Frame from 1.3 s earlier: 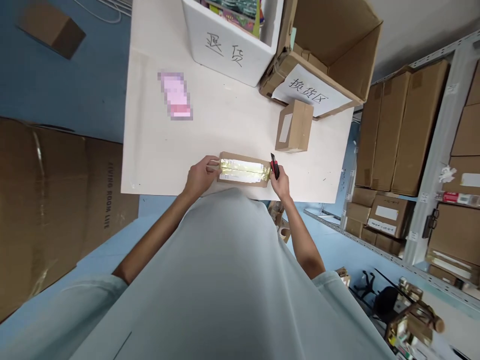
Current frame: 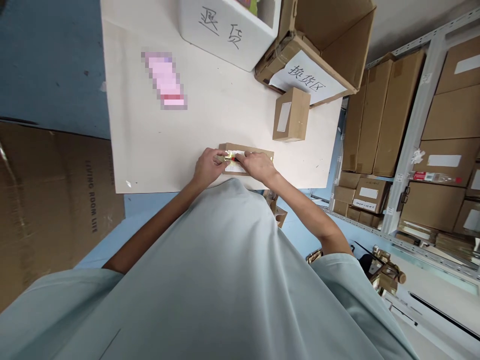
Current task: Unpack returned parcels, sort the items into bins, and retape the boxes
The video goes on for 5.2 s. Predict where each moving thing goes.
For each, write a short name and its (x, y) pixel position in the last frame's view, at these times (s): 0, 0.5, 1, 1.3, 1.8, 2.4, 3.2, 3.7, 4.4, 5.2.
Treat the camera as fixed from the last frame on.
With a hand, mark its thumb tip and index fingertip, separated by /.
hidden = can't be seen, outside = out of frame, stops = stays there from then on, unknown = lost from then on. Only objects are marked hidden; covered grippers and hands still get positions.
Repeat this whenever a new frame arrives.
yellow-taped cardboard parcel: (245, 161) (247, 160) (247, 159) (243, 159) (229, 158) (253, 155) (261, 158) (261, 158) (262, 161) (269, 162)
red and black utility knife: (239, 159) (251, 159) (283, 164) (274, 165) (279, 165) (288, 164) (272, 173) (256, 169) (254, 176) (290, 172)
left hand: (228, 162)/(227, 156) (226, 161)/(225, 155) (226, 160)/(222, 154) (224, 159)/(220, 152) (204, 156)/(199, 152) (224, 165)/(225, 161) (251, 150)/(246, 149) (250, 151)/(247, 150) (246, 152)/(248, 152) (272, 161)/(272, 156)
right hand: (240, 161)/(238, 158) (256, 161)/(251, 161) (280, 164)/(275, 165) (270, 165)/(266, 164) unknown

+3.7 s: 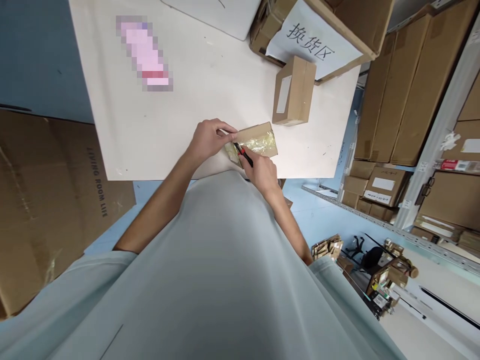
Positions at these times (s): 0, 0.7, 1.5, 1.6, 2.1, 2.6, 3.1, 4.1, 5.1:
yellow-taped cardboard parcel: (252, 144) (254, 147) (261, 148) (258, 147) (257, 148) (254, 148) (258, 147) (244, 150) (253, 149)
red and black utility knife: (246, 156) (244, 164) (286, 160) (283, 161) (280, 157) (279, 151) (280, 158) (286, 163) (281, 163)
left hand: (240, 135)/(237, 134) (236, 137)/(238, 137) (265, 147)/(266, 141) (275, 151)/(275, 145) (279, 151)/(272, 146) (274, 150)/(273, 145) (277, 149)/(277, 149) (252, 155)/(254, 145) (236, 151)/(230, 143)
right hand: (240, 156)/(240, 146) (242, 167)/(243, 164) (283, 156)/(280, 157) (282, 157)/(278, 157) (280, 156)/(273, 151) (281, 151)/(278, 147) (282, 160)/(280, 160) (284, 164)/(280, 165) (280, 153)/(277, 161)

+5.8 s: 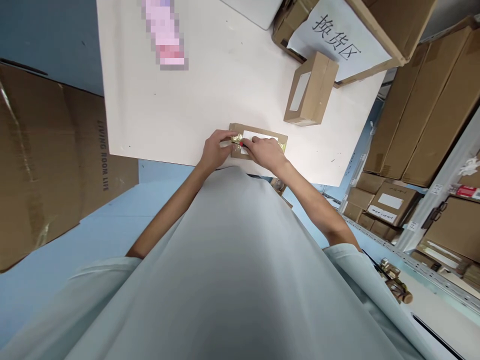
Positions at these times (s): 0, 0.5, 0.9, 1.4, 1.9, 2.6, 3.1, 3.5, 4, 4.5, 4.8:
yellow-taped cardboard parcel: (258, 145) (257, 145) (259, 144) (259, 145) (255, 143) (241, 141) (258, 136) (259, 136) (260, 138) (259, 139) (259, 144)
red and black utility knife: (245, 147) (245, 144) (264, 148) (293, 153) (283, 155) (276, 155) (289, 149) (280, 153) (249, 153) (243, 149) (243, 161)
left hand: (237, 144)/(237, 135) (236, 145)/(237, 136) (237, 144)/(236, 135) (239, 144)/(235, 134) (237, 142)/(228, 133) (214, 136)/(202, 128) (233, 138)/(232, 137) (241, 123)/(238, 117) (248, 131)/(243, 125) (249, 131)/(244, 126) (246, 135)/(245, 130)
right hand: (244, 148)/(244, 144) (247, 145)/(244, 140) (267, 148)/(262, 149) (293, 154)/(289, 152) (282, 152)/(274, 152) (277, 147)/(267, 152) (287, 145)/(276, 144) (278, 151)/(274, 144) (245, 152)/(243, 143) (242, 150)/(243, 148) (243, 164)/(246, 162)

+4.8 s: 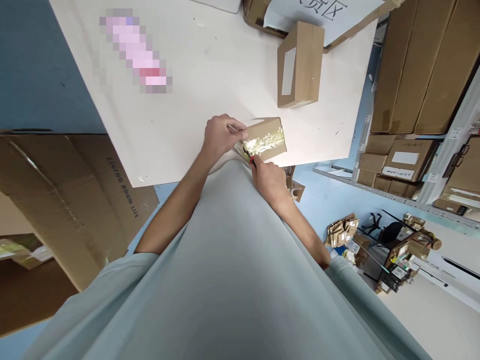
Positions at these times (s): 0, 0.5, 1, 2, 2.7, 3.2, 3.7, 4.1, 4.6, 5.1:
red and black utility knife: (252, 161) (249, 162) (242, 156) (283, 143) (280, 138) (281, 144) (282, 152) (293, 142) (299, 130) (299, 142)
left hand: (249, 135)/(246, 130) (244, 137)/(245, 134) (241, 126)/(239, 125) (286, 133)/(282, 127) (285, 131)/(283, 126) (284, 133)/(282, 134) (281, 138)/(281, 135) (276, 137)/(271, 130) (218, 144)/(211, 143) (221, 136)/(224, 143)
right hand: (254, 164)/(255, 160) (257, 169)/(254, 165) (261, 165)/(252, 160) (294, 143)/(285, 140) (290, 142)/(286, 138) (291, 150)/(288, 149) (293, 156)/(290, 153) (299, 141)/(296, 137) (294, 134)/(291, 126) (287, 138)/(284, 124)

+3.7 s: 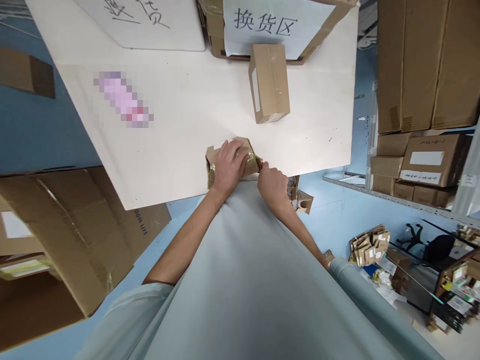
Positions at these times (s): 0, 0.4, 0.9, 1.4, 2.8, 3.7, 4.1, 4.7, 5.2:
yellow-taped cardboard parcel: (233, 161) (232, 160) (228, 162) (241, 154) (218, 154) stops
red and black utility knife: (262, 167) (275, 155) (279, 143) (281, 156) stops
white packing wrap: hidden hidden hidden hidden (217, 152) (217, 152) (217, 152) (204, 152) (201, 153)
left hand: (248, 155)/(251, 152) (239, 156)/(237, 149) (180, 169)/(180, 168) (193, 159)/(203, 164) (200, 178)/(193, 167) (202, 174)/(213, 166) (197, 169)/(194, 157) (236, 157)/(238, 157) (226, 154)/(221, 159)
right hand: (264, 172)/(264, 168) (275, 155)/(274, 151) (266, 149)/(266, 141) (256, 155)/(254, 140) (240, 126)/(241, 132) (244, 158)/(242, 156) (249, 167)/(246, 149) (248, 168)/(242, 143) (248, 168)/(241, 143)

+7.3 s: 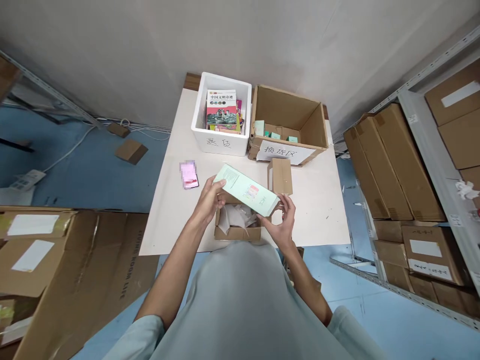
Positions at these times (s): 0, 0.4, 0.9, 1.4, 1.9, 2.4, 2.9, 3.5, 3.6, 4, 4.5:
yellow-taped cardboard parcel: (238, 222) (238, 222) (240, 216) (234, 188) (237, 181) stops
mint green product box: (246, 191) (254, 204) (262, 206) (268, 209) (253, 220) (259, 217) (256, 217) (261, 220) (261, 219) (252, 219) (254, 222)
pale blue bottle: hidden hidden hidden hidden hidden hidden hidden (266, 217) (267, 217) (264, 217) (260, 201)
white packing wrap: (236, 216) (236, 216) (236, 217) (233, 190) (234, 183) stops
left hand: (226, 180)/(225, 178) (238, 196)/(245, 206) (218, 218)/(213, 216) (213, 194)/(215, 197) (250, 218)/(251, 207) (253, 218)/(255, 208) (249, 215)/(258, 208) (260, 228)/(265, 210) (260, 227)/(266, 210) (257, 226)/(259, 208) (237, 204)/(250, 200)
right hand: (259, 214)/(284, 192) (253, 216)/(266, 196) (257, 215)/(268, 197) (263, 216)/(271, 199) (250, 223)/(248, 213) (261, 222)/(260, 215) (261, 219)/(258, 214) (264, 222)/(262, 216) (264, 223)/(263, 217) (277, 215)/(276, 203) (276, 185)/(275, 178)

